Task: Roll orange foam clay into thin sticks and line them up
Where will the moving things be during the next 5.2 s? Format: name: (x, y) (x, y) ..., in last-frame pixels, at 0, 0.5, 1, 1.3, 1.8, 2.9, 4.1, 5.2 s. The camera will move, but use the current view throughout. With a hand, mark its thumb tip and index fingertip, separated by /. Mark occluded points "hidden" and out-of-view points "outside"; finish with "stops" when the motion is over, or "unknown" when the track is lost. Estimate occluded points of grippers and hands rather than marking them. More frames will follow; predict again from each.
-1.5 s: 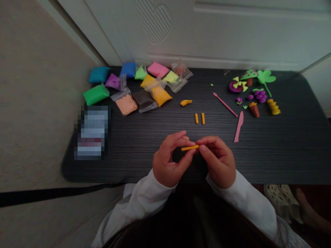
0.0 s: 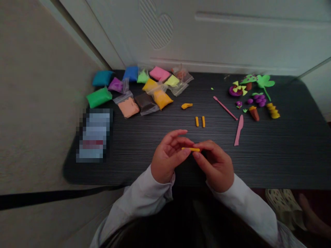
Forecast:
right hand: (195, 156)/(193, 149) (196, 155)/(196, 148) (197, 155)/(197, 148) (199, 154)/(198, 147) (201, 153)/(200, 145) (201, 154)/(200, 146) (199, 154)/(198, 149) (198, 154)/(197, 149)

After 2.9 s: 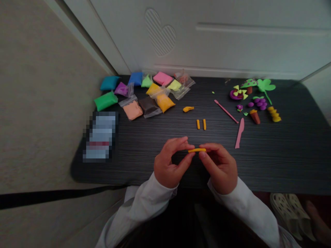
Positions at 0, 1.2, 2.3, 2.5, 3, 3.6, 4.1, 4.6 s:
long thin orange clay stick: (197, 150) (192, 152) (190, 152) (191, 153) (188, 152) (185, 151) stops
right hand: (202, 156)/(201, 148) (200, 156)/(199, 150) (199, 156)/(198, 151) (200, 155)/(197, 151) (200, 156)/(196, 150) (198, 160)/(193, 146) stops

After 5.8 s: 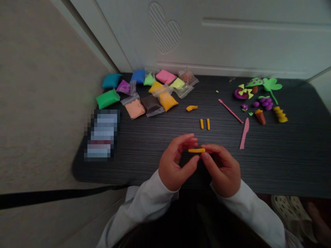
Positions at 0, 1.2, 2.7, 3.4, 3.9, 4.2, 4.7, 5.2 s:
left hand: (197, 160)/(193, 137) (195, 152)/(190, 133) (197, 156)/(195, 137) (197, 155)/(195, 137) (195, 153)/(192, 136) (194, 152)/(192, 138) (192, 149)/(190, 138) (192, 150)/(190, 138)
right hand: (203, 157)/(202, 148) (197, 159)/(196, 153) (196, 160)/(192, 154) (196, 161)/(196, 156) (200, 159)/(200, 153) stops

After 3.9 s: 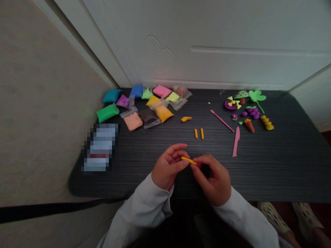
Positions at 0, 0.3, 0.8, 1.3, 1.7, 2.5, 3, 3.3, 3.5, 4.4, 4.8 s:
long thin orange clay stick: (189, 161) (188, 161) (188, 160) (188, 160) (189, 161) (190, 163) (192, 165) (194, 166) (195, 166) (194, 167) (192, 166)

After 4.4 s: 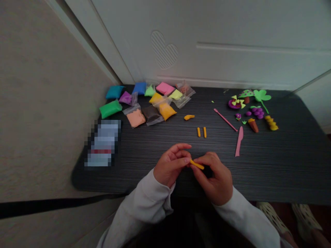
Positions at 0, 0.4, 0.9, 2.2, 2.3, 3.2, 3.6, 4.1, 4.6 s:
long thin orange clay stick: (197, 165) (194, 164) (192, 161) (193, 159) (193, 159) (194, 159) (195, 160) (197, 161) (198, 163)
right hand: (194, 168)/(194, 164) (195, 168)/(194, 163) (195, 168)/(194, 163) (199, 166)/(197, 158) (199, 166)/(197, 158) (197, 165)/(197, 157) (195, 166)/(194, 159) stops

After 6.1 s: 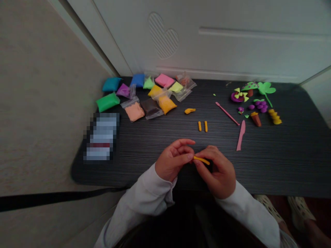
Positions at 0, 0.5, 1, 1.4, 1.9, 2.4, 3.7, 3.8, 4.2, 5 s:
right hand: (197, 163)/(195, 159) (197, 163)/(195, 159) (197, 163)/(196, 158) (197, 162)/(197, 158) (196, 161)/(195, 157) (196, 161)/(194, 157) (198, 160)/(196, 153) (198, 160)/(196, 153) (199, 160)/(198, 152) (200, 161)/(199, 153)

